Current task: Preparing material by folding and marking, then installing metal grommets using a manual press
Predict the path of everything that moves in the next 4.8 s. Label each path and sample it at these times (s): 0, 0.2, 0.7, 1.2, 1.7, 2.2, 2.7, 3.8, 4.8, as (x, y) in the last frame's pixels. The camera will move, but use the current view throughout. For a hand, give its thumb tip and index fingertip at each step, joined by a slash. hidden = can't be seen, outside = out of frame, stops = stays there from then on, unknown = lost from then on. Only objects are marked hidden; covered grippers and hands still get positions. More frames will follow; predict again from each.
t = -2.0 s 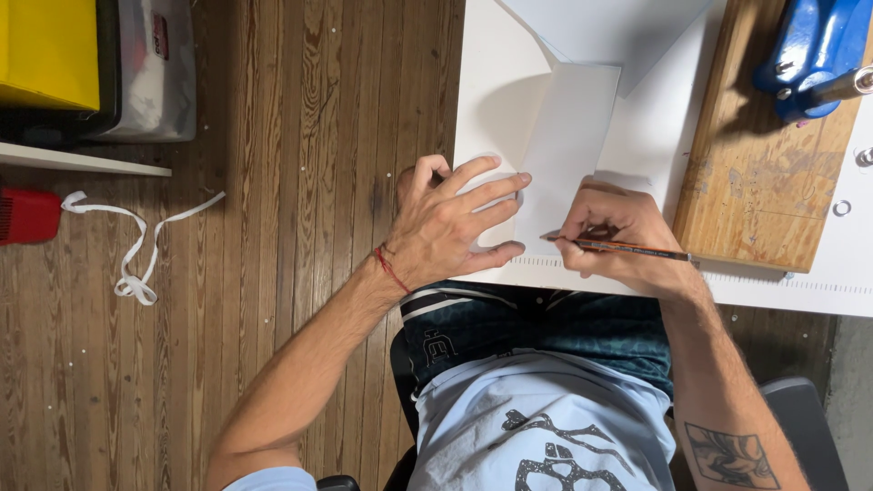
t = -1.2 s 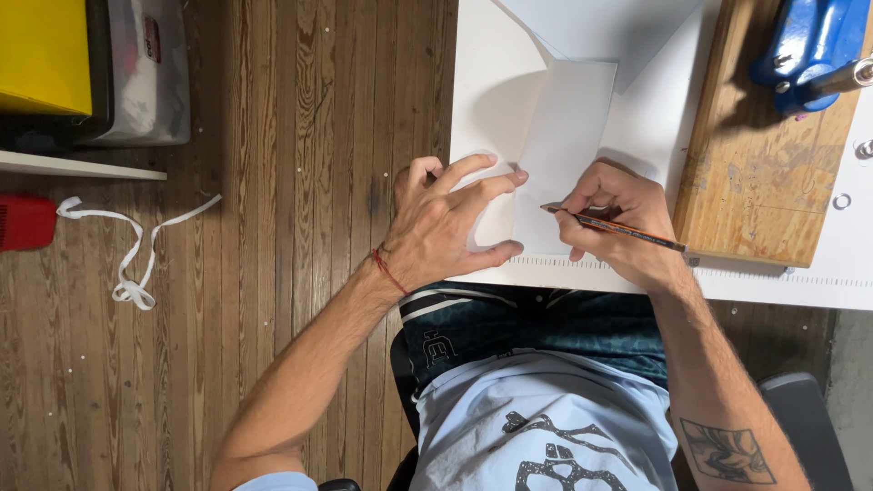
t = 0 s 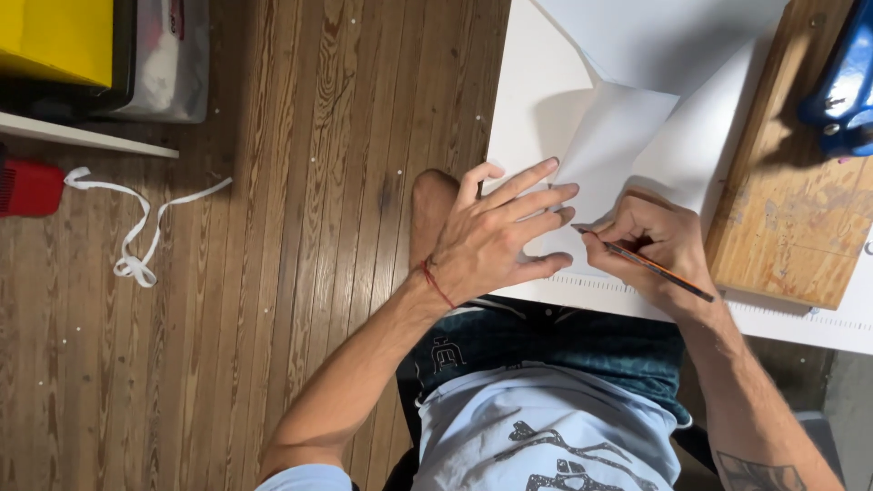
red and black pencil: (644, 263) (644, 263) (646, 259) (649, 258) (650, 257) (647, 257) (647, 256) (682, 261) outside
white fabric square: (603, 180) (603, 178) (601, 176) (601, 176) (602, 177) (600, 176) (599, 177) (602, 189) (608, 209)
left hand: (574, 255)/(566, 222) (572, 252)/(567, 222) (571, 254)/(566, 222) (569, 254)/(567, 222) (569, 253)/(566, 223) (567, 254)/(564, 222) (567, 254)/(565, 222) (573, 268)/(569, 227) (572, 219)/(642, 194)
right hand: (584, 237)/(605, 253) (585, 235)/(607, 251) (582, 240)/(607, 252) (584, 240)/(604, 250) (584, 237)/(604, 252) (583, 238)/(603, 252) (583, 238)/(605, 252) (625, 246)/(644, 238) outside

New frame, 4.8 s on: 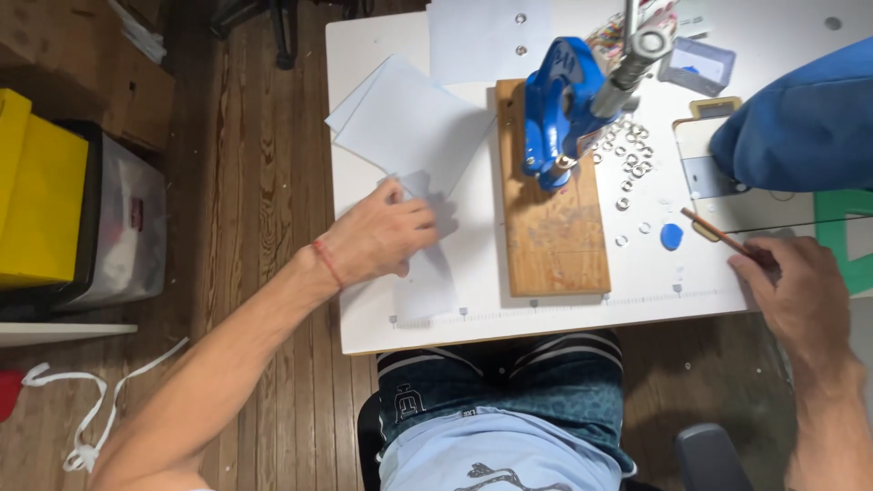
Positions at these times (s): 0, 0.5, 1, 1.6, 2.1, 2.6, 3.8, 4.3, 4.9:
white fabric square: (424, 255) (518, 268) (526, 260) (560, 263) (603, 263) (597, 297) (529, 212) stops
left hand: (407, 270)/(437, 238) (526, 255)/(520, 236) (529, 224)/(528, 197) (523, 249)/(529, 231) (607, 297)/(611, 286) (593, 255)/(597, 201) (560, 164)/(569, 152) (555, 157)/(565, 146) (561, 168)/(562, 147)
right hand: (737, 262)/(753, 246) (584, 288)/(570, 242) (609, 268)/(587, 253) (596, 256)/(585, 250) (640, 271)/(641, 272) (608, 280)/(584, 270) (581, 184)/(571, 202) (583, 176)/(572, 197) (577, 183)/(571, 204)

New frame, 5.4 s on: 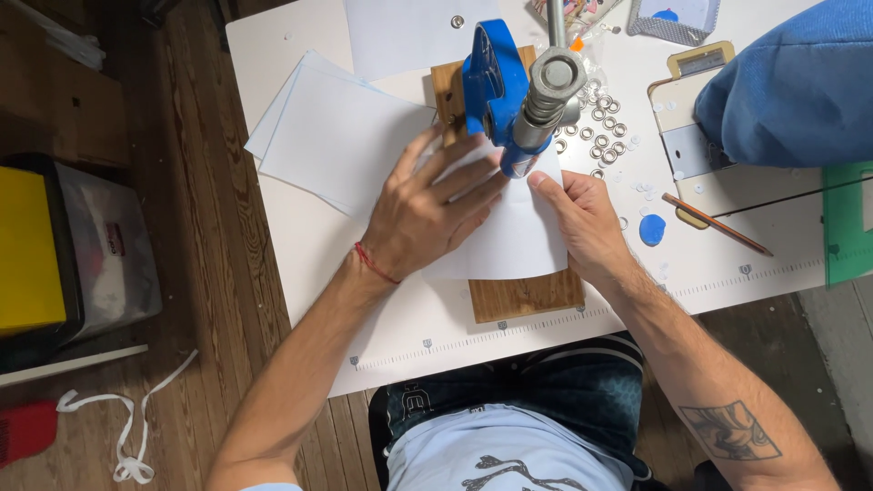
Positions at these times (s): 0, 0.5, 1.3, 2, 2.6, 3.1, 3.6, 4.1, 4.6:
white fabric square: (494, 218) (499, 219) (505, 213) (514, 260) (589, 277) (533, 297) (498, 257) (488, 216) (487, 216)
left hand: (499, 193)/(505, 180) (507, 195)/(512, 175) (499, 197)/(510, 173) (507, 260)/(490, 224) (549, 300)/(544, 264) (540, 276)/(505, 234) (507, 219)/(475, 183) (493, 173)/(461, 131) (499, 173)/(481, 143)
right hand: (533, 176)/(529, 202) (534, 174)/(534, 197) (513, 160)/(521, 165) (551, 235)/(547, 214) (608, 262)/(626, 228) (567, 255)/(561, 237) (523, 217)/(529, 217) (520, 170)/(523, 173) (514, 168)/(515, 165)

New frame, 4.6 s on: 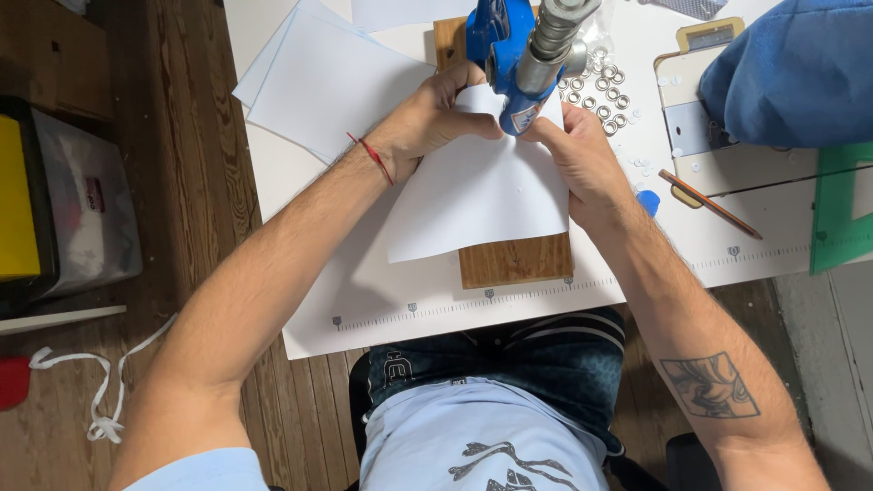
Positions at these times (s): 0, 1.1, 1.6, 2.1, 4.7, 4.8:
white fabric square: (484, 177) (501, 177) (498, 173) (494, 174) (488, 160) (485, 164)
left hand: (500, 134)/(484, 101) (520, 142)/(505, 136) (511, 142)/(502, 133) (511, 135)/(497, 126) (455, 97)/(459, 104) (455, 102)/(462, 105)
right hand: (516, 128)/(517, 126) (527, 124)/(548, 104) unknown

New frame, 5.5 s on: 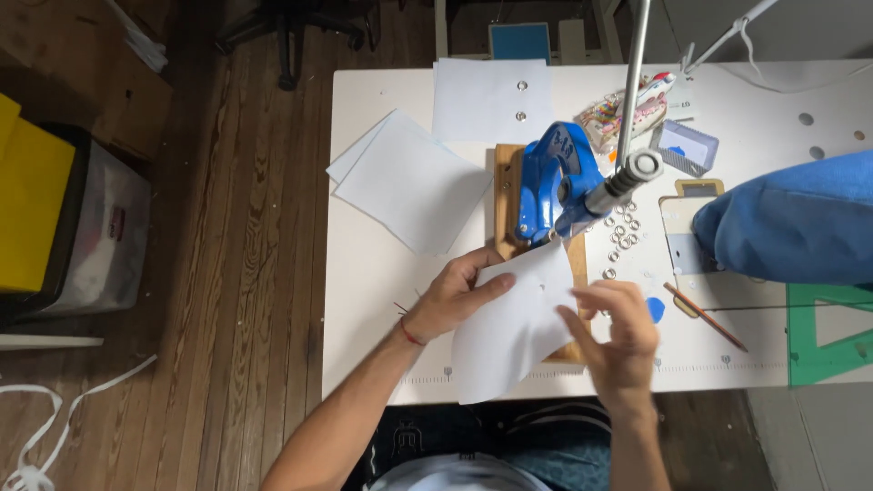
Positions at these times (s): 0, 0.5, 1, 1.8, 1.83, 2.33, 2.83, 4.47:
white fabric square: (516, 318) (498, 355) (502, 366) (533, 338) (535, 327) (565, 321) (561, 371) (520, 258)
left hand: (509, 277)/(511, 274) (484, 309)/(479, 319) (476, 315)/(478, 322) (473, 349)/(466, 335) (473, 357)/(466, 336) (532, 308)/(517, 296) (581, 356)/(582, 264) (552, 210)/(513, 207)
right hand: (564, 303)/(578, 285) (528, 332)/(534, 317) (661, 280)/(661, 282) (563, 337)/(555, 327) (566, 333)/(561, 322) (600, 297)/(611, 262) (595, 350)/(571, 362) unknown

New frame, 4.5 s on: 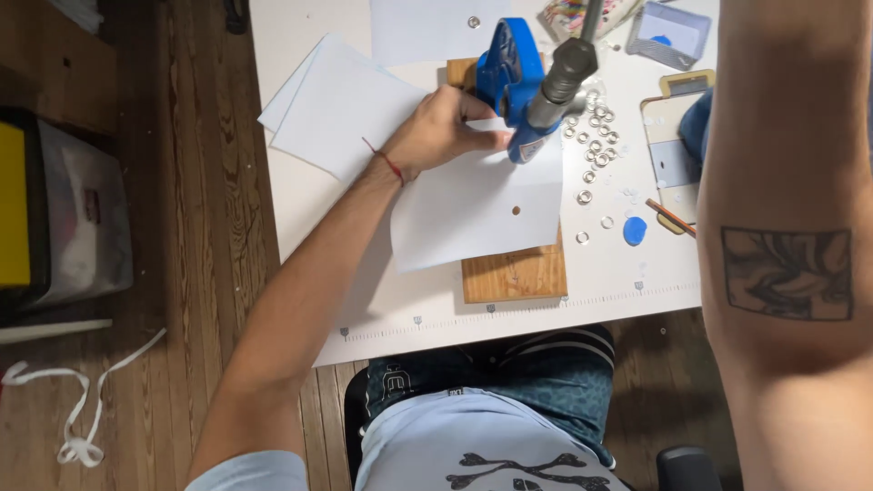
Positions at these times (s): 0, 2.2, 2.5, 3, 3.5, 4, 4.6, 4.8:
white fabric square: (480, 199) (483, 205) (479, 218) (449, 278) (448, 304) (461, 316) (399, 366) (388, 406)
metal press lever with blue grip: hidden (692, 4) outside stops
left hand: (512, 140)/(466, 142) (516, 143)/(501, 154) (501, 161)/(496, 167) (457, 230)/(452, 233) (448, 254)/(446, 262) (456, 275)/(451, 282) (397, 367)/(367, 370) (386, 397)/(374, 395)

